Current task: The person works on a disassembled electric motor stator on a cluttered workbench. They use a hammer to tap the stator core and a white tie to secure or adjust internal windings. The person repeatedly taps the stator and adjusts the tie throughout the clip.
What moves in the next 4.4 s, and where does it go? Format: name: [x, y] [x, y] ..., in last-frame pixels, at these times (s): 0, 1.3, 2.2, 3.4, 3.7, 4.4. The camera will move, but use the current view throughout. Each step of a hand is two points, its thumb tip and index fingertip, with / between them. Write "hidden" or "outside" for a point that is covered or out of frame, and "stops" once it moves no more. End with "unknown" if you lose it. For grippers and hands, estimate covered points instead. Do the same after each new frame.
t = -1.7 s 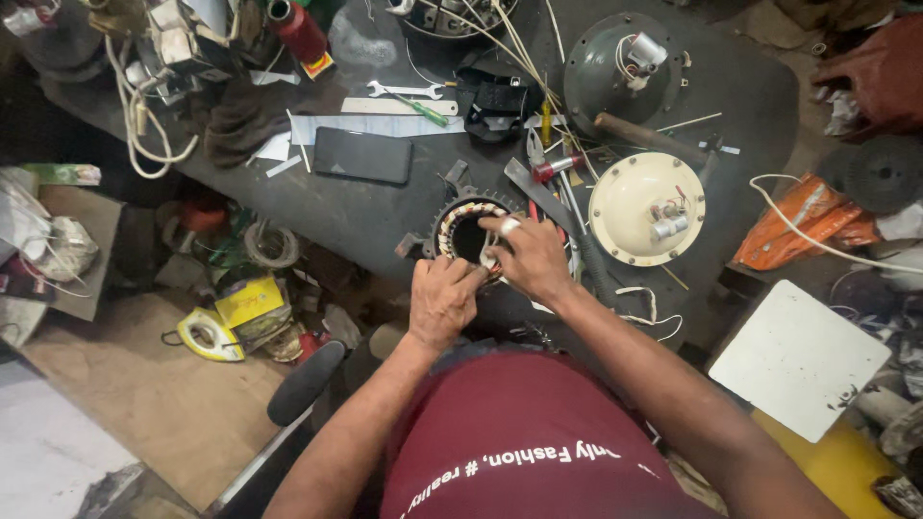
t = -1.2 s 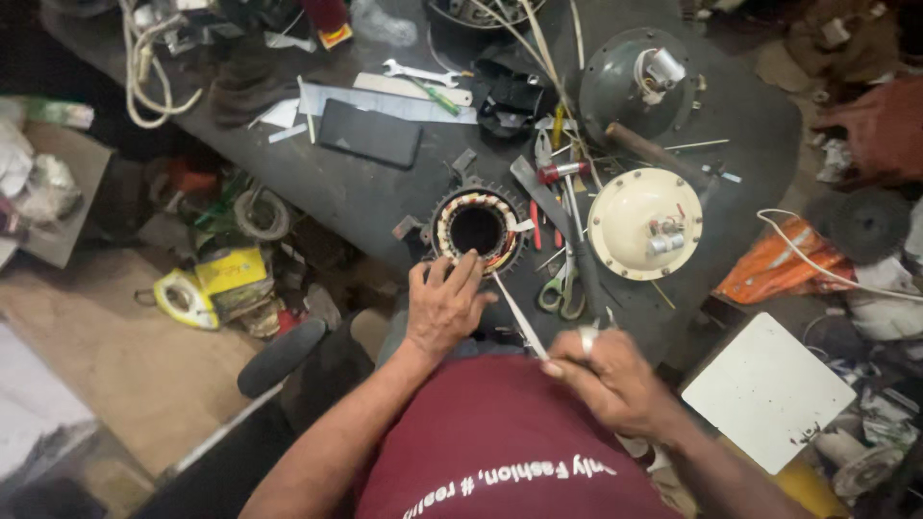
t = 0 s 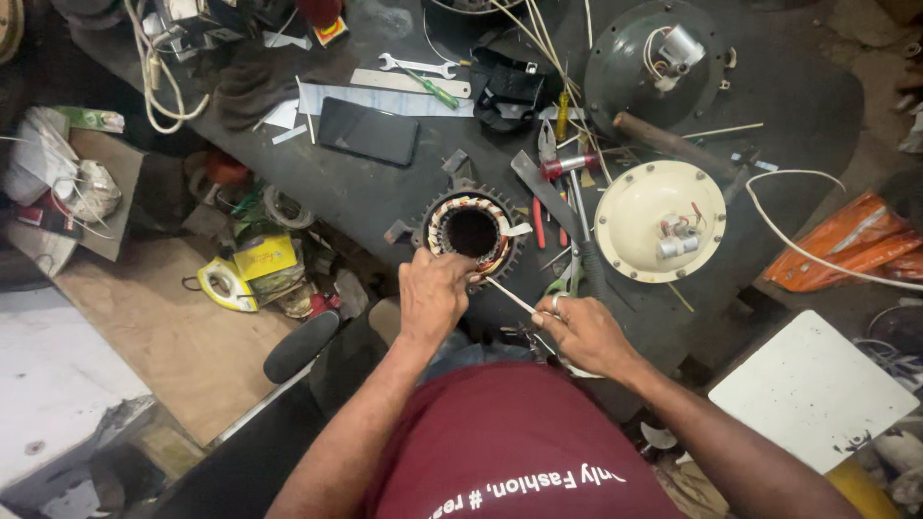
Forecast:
white cloth tie: [519, 301] [527, 299] [488, 308] [503, 335] [493, 322] [505, 309]
left hand: [464, 277]/[474, 267] [492, 297]/[463, 245] [472, 282]/[480, 254] [483, 301]/[491, 307] [476, 306]/[480, 307] [475, 301]/[476, 294]
right hand: [533, 320]/[537, 323] [541, 316]/[535, 328] [496, 328]/[488, 330] [500, 324]/[479, 356] [512, 309]/[509, 307] [501, 286]/[503, 290]

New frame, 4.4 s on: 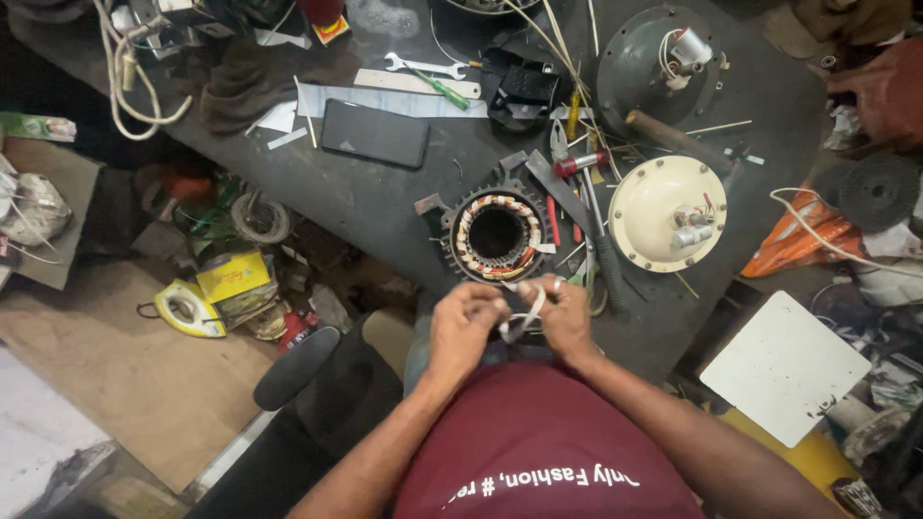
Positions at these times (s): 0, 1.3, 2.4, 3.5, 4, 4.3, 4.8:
white cloth tie: [528, 310] [506, 309] [503, 295] [540, 319] [535, 310] [528, 311] [480, 319]
long flat metal file: [568, 203] [568, 203] [568, 203] [568, 203] [608, 211] [752, 306] [624, 312]
left hand: [501, 303]/[499, 296] [493, 294]/[496, 282] [480, 279]/[492, 268] [487, 260]/[498, 247] [487, 252]/[500, 237] [475, 244]/[487, 233] [472, 244]/[478, 238]
right hand: [521, 287]/[521, 291] [514, 309]/[502, 294] [499, 248]/[503, 238] [549, 195]/[568, 179] [588, 196]/[597, 168] [767, 317]/[747, 304] [626, 320]/[613, 307]

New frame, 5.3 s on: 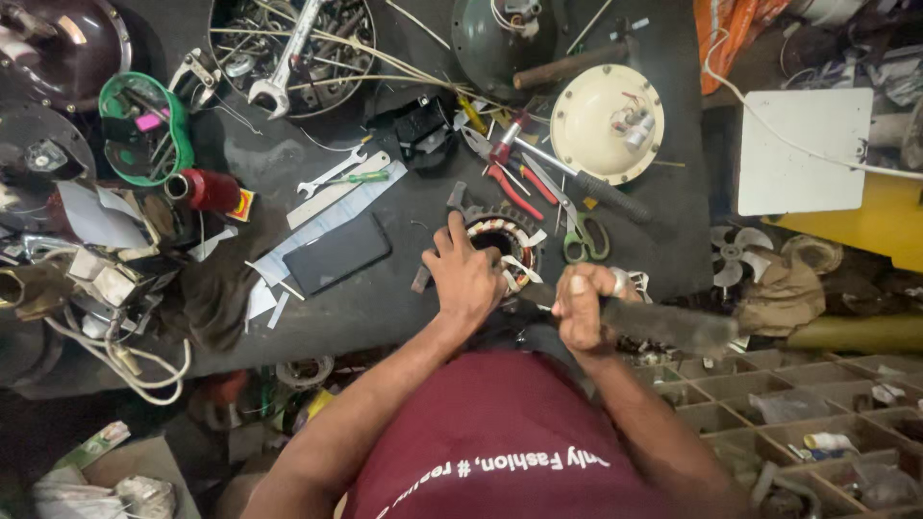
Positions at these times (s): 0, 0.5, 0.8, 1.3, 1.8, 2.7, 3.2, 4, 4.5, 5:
white cloth tie: [525, 274] [582, 279] [554, 281] [540, 271] [599, 305] [576, 316] [564, 311] [560, 307] [565, 312] [568, 314]
red-headed hammer: [545, 157] [545, 157] [545, 157] [545, 157] [545, 157] [572, 229] [566, 249] [558, 234] [558, 244] [554, 251]
long flat metal file: [642, 321] [564, 194] [548, 132] [612, 229] [602, 147] [534, 191] stops
left hand: [499, 268]/[494, 256] [499, 260]/[497, 248] [501, 257]/[499, 245] [500, 258]/[497, 245] [527, 278]/[528, 269] [562, 323]/[560, 315] [564, 329]/[562, 316] [554, 316]/[552, 304] stops
right hand: [572, 268]/[575, 296] [529, 229]/[560, 240] [519, 186]/[554, 193] [555, 214]/[564, 234] [596, 186]/[612, 172] [614, 232]/[577, 215] [600, 247]/[554, 235] [590, 255]/[548, 239] [586, 260]/[545, 246] [581, 264]/[540, 249]

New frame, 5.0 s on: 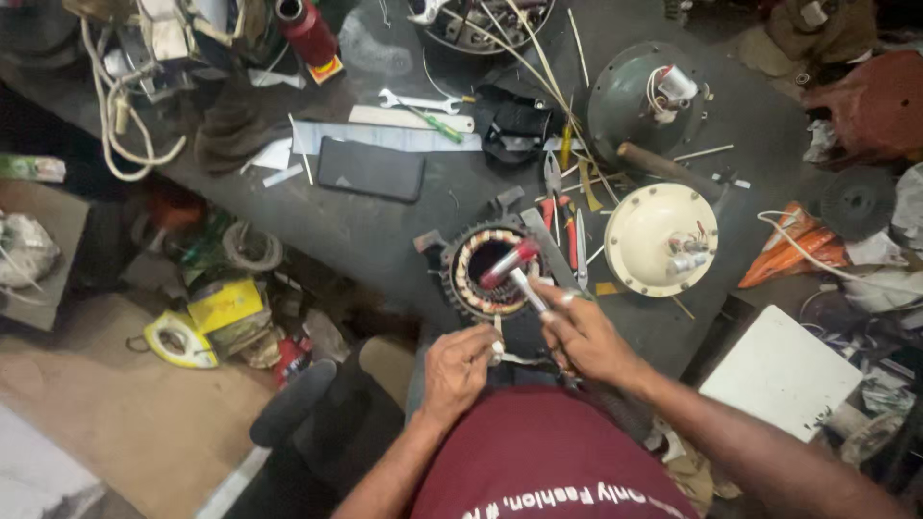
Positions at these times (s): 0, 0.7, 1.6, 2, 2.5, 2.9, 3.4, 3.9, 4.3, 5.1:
white cloth tie: [503, 350] [500, 355] [499, 358] [497, 368] [500, 376] [515, 391] [510, 371] [513, 376] [566, 405] [511, 345]
red-headed hammer: [531, 294] [540, 279] [533, 294] [522, 292] [515, 306] [611, 238] [584, 236] stops
left hand: [490, 347]/[495, 335] [486, 347]/[491, 334] [484, 353]/[491, 338] [484, 355]/[491, 343] [486, 359]/[491, 347] [491, 360]/[500, 348] [510, 278]/[507, 277] [515, 287]/[515, 283] [528, 370]/[548, 355] [499, 365]/[509, 348]
right hand: [545, 318]/[522, 282] [556, 303]/[523, 266] [542, 322]/[519, 287] [535, 322]/[517, 284] [544, 344]/[519, 309] [627, 298]/[635, 268] [596, 399]/[592, 387] [594, 395]/[593, 385] [558, 336]/[564, 306] [553, 341]/[547, 328]

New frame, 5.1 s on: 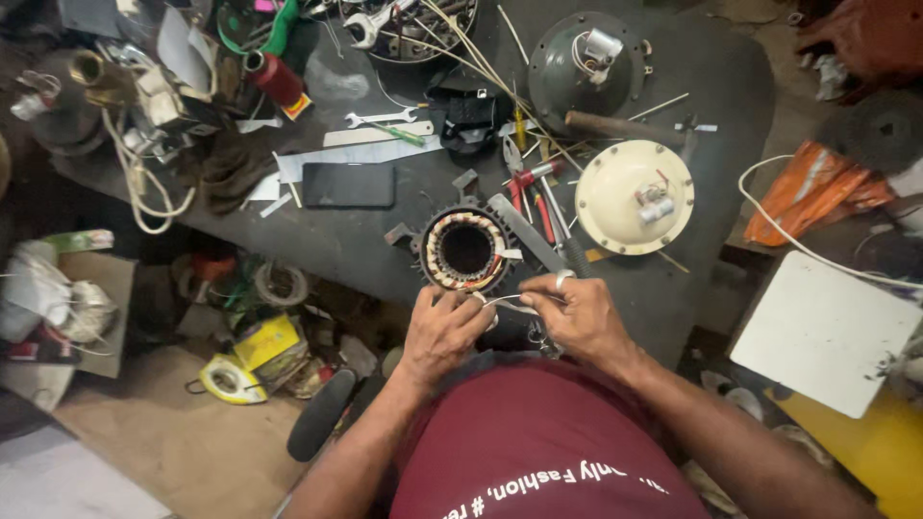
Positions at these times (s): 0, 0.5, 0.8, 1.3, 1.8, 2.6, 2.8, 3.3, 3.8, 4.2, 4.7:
white cloth tie: [493, 307] [504, 299] [502, 283] [485, 282] [485, 296] [491, 304] [491, 311] [484, 309] [482, 308] [487, 315] [488, 319]
left hand: [484, 327]/[491, 310] [498, 320]/[503, 302] [490, 316]/[494, 297] [485, 312]/[489, 298] [482, 310]/[486, 298] [480, 313]/[483, 301] [476, 318]/[481, 307] [463, 312]/[469, 301] [459, 301]/[460, 293] [467, 324]/[473, 313] [468, 325]/[475, 314]
right hand: [531, 297]/[526, 287] [517, 298]/[506, 285] [532, 287]/[517, 269] [514, 254]/[503, 241] [502, 255]/[492, 242] [495, 266]/[487, 261] [498, 262]/[493, 259] [499, 262]/[492, 260] [496, 262]/[488, 261] [496, 264]/[490, 263] [502, 267]/[493, 265]

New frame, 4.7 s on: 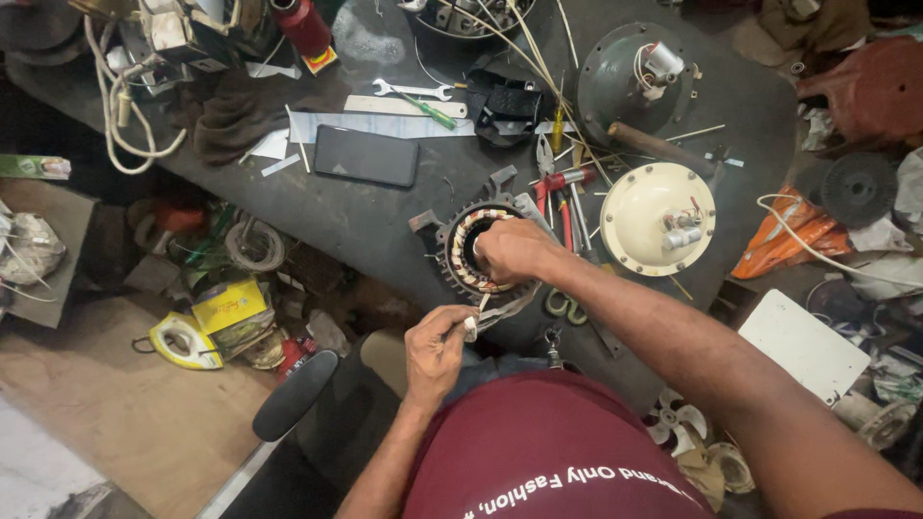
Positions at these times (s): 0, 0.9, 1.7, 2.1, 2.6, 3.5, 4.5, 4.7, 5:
white cloth tie: [480, 319] [477, 313] [478, 310] [478, 312] [472, 306] [470, 300] [467, 289] [458, 287] [455, 300]
left hand: [462, 322]/[471, 312] [461, 325]/[472, 314] [462, 320]/[474, 308] [460, 321]/[471, 308] [450, 305]/[458, 294] [453, 295]/[459, 285] [461, 270]/[475, 265] [456, 274]/[470, 266] [453, 275]/[467, 268]
right hand: [498, 268]/[489, 264] [507, 264]/[484, 262] [502, 269]/[488, 268] [497, 269]/[489, 264] [502, 267]/[490, 262] [483, 265]/[475, 262] [480, 301]/[496, 286] [477, 297]/[487, 290] [495, 299]/[496, 301]

